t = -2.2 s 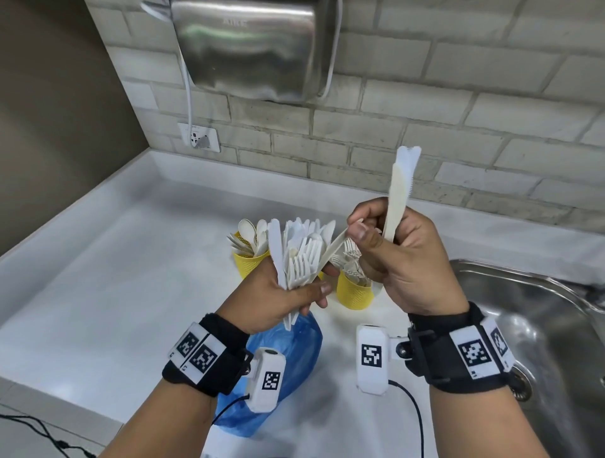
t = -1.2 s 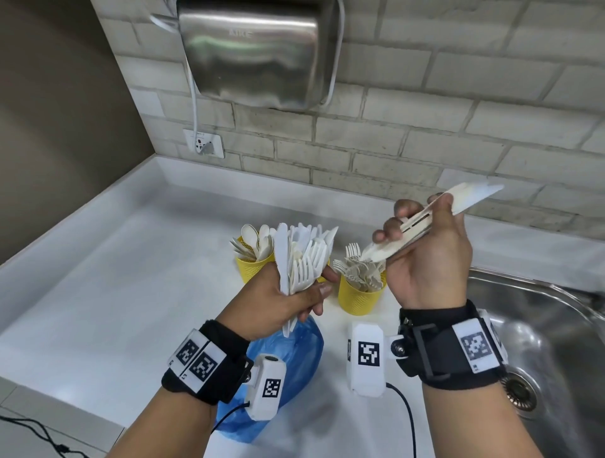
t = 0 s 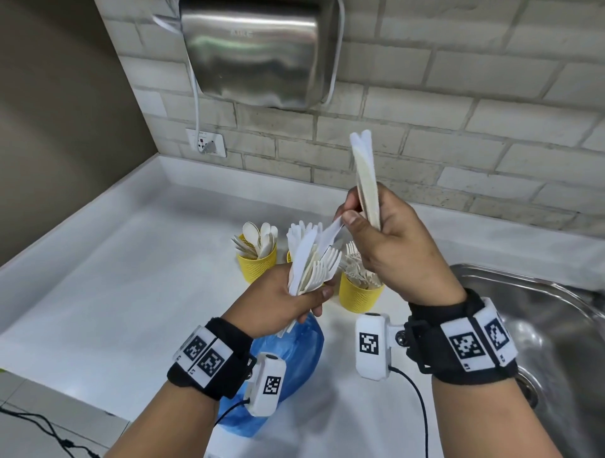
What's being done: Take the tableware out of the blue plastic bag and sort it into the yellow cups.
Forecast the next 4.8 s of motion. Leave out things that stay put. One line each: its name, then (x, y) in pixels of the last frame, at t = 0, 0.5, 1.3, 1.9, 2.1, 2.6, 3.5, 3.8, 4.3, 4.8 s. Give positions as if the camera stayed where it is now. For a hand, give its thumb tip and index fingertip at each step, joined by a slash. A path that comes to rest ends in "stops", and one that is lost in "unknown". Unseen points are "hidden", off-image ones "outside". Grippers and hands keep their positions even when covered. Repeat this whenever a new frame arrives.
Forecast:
bunch of white plastic knives: (369, 194) (380, 196) (462, 202) (342, 216) (355, 206) (362, 207) (358, 217) (362, 232) (384, 212) (372, 219)
left hand: (329, 288)/(331, 288) (329, 287)/(330, 290) (326, 286)/(327, 287) (320, 287)/(315, 291) (318, 287)/(316, 287) (317, 287)/(316, 285) (308, 275)/(326, 247) (298, 277)/(325, 249) (303, 277)/(315, 253) (301, 275)/(314, 248)
right hand: (346, 213)/(346, 214) (353, 208)/(346, 216) (446, 184)/(432, 186) (318, 242)/(322, 240) (327, 224)/(332, 228) (337, 217)/(339, 230) (330, 247)/(326, 245) (335, 256)/(330, 252) (359, 227)/(353, 230) (341, 239)/(339, 240)

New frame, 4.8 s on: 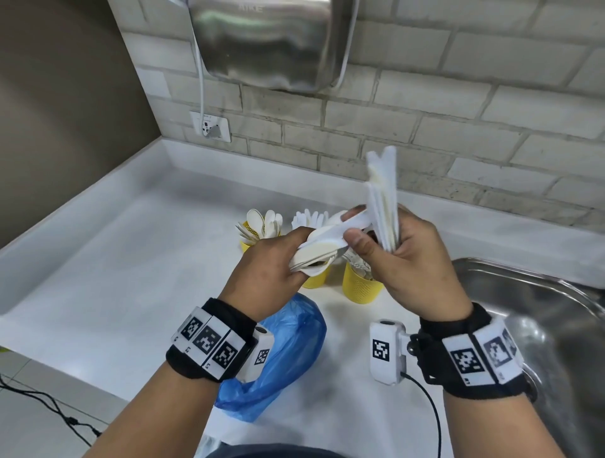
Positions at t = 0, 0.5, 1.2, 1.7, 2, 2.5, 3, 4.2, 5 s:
bunch of white plastic knives: (384, 208) (436, 201) (377, 210) (404, 198) (414, 202) (461, 221) (380, 194) (376, 205) (425, 229)
bunch of white plastic cutlery, mostly forks: (317, 253) (319, 252) (318, 245) (313, 243) (316, 244) (314, 240) (312, 241) (317, 238) (300, 231)
left hand: (306, 264)/(321, 236) (304, 265)/(319, 239) (304, 257)/(313, 232) (296, 258)/(303, 235) (299, 259)/(305, 238) (300, 256)/(300, 240) (312, 261)/(311, 256) (304, 251)/(303, 223) (322, 242)/(325, 224)
right hand: (351, 228)/(348, 229) (399, 196)/(377, 208) (344, 236)/(351, 242) (363, 220)/(367, 231) (366, 215)/(375, 232) (441, 204)/(437, 207) (342, 220)/(348, 222) (340, 224)/(347, 228) (424, 203)/(420, 208)

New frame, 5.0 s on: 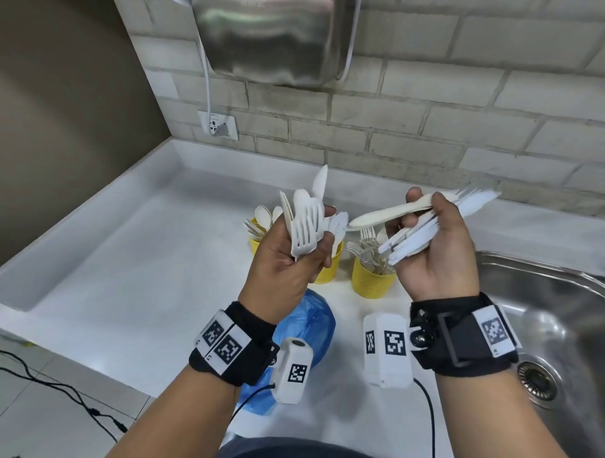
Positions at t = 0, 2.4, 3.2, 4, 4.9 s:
bunch of white plastic knives: (433, 221) (444, 213) (336, 205) (345, 207) (354, 211)
bunch of white plastic cutlery, mostly forks: (304, 225) (275, 215) (291, 264) (283, 266) (275, 256)
left hand: (328, 236)/(330, 217) (302, 211)/(295, 223) (315, 238)/(334, 238) (308, 247)/(319, 247) (293, 238)/(306, 238)
right hand: (432, 194)/(428, 200) (425, 186)/(422, 188) (296, 225)/(308, 220) (313, 225)/(318, 237) (327, 223)/(335, 243)

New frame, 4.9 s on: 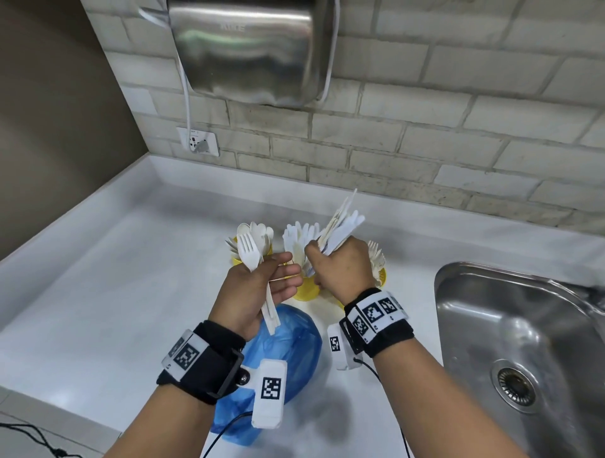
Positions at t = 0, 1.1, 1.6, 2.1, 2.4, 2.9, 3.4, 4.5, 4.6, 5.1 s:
bunch of white plastic knives: (337, 229) (312, 231) hidden hidden hidden hidden hidden hidden hidden hidden
bunch of white plastic cutlery, mostly forks: (259, 277) (259, 271) (252, 259) (260, 259) (260, 260) (256, 263) (254, 268) (257, 277) (258, 275) (271, 273)
bunch of white plastic spoons: hidden hidden hidden (278, 227) (302, 227) (333, 240) (298, 256) (315, 247) (328, 242) (308, 243)
left hand: (277, 258)/(291, 257) (277, 254)/(291, 251) (271, 250)/(285, 247) (292, 253)/(303, 263) (290, 250)/(313, 258) (285, 252)/(305, 257) (293, 266)/(278, 287) (295, 273)/(307, 264) (288, 262)/(301, 265) (301, 262)/(298, 295)
right hand: (312, 242)/(320, 261) (287, 250)/(304, 243) (288, 245)/(288, 218) (294, 226)/(284, 220) (313, 211)/(311, 220) (337, 209)/(332, 215) (295, 241)/(286, 231) (336, 219)/(322, 221) (352, 217)/(342, 216) (318, 224)/(313, 224)

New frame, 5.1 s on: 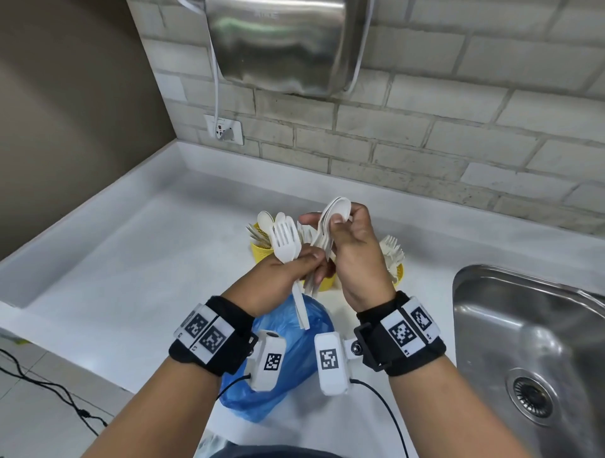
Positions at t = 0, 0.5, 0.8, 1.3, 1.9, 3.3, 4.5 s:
bunch of white plastic cutlery, mostly forks: (290, 258) (286, 250) (305, 243) (402, 233) (314, 243) (400, 231) (410, 268)
bunch of white plastic spoons: (328, 231) (307, 212) (326, 203) (312, 219) hidden hidden hidden
left hand: (320, 250)/(315, 282) (313, 242)/(314, 263) (327, 265)/(330, 264) (310, 240)/(310, 242) (321, 264)/(325, 257) (277, 222)/(277, 209) (362, 301)/(373, 272)
right hand: (339, 213)/(334, 213) (318, 255)/(315, 220) (304, 253)/(298, 249) (393, 203)/(388, 207) (300, 239)/(302, 238) (385, 233)/(384, 229) (404, 261)/(401, 267)

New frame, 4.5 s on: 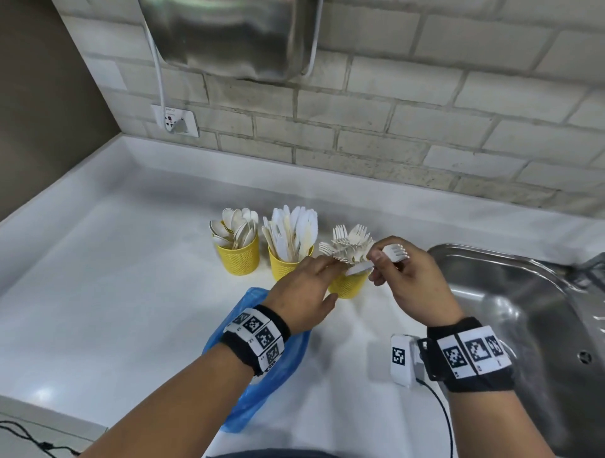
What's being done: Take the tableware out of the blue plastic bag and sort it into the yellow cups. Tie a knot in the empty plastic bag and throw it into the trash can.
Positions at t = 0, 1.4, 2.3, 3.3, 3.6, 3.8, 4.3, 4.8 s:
blue plastic bag: (274, 373) (274, 373) (266, 411) outside outside outside outside outside
left hand: (336, 295)/(345, 264) (333, 286)/(344, 266) (276, 318)/(273, 311) (153, 331)/(157, 342) (148, 280)/(162, 280) (159, 267)/(162, 264) (182, 355)/(179, 355) (143, 261)/(145, 249)
right hand: (375, 251)/(372, 257) (350, 244)/(350, 219) (255, 355)/(282, 268) (231, 328)/(223, 305) (175, 334)/(201, 319) (169, 360)/(182, 351) (209, 298)/(186, 276) (184, 354)/(176, 352)

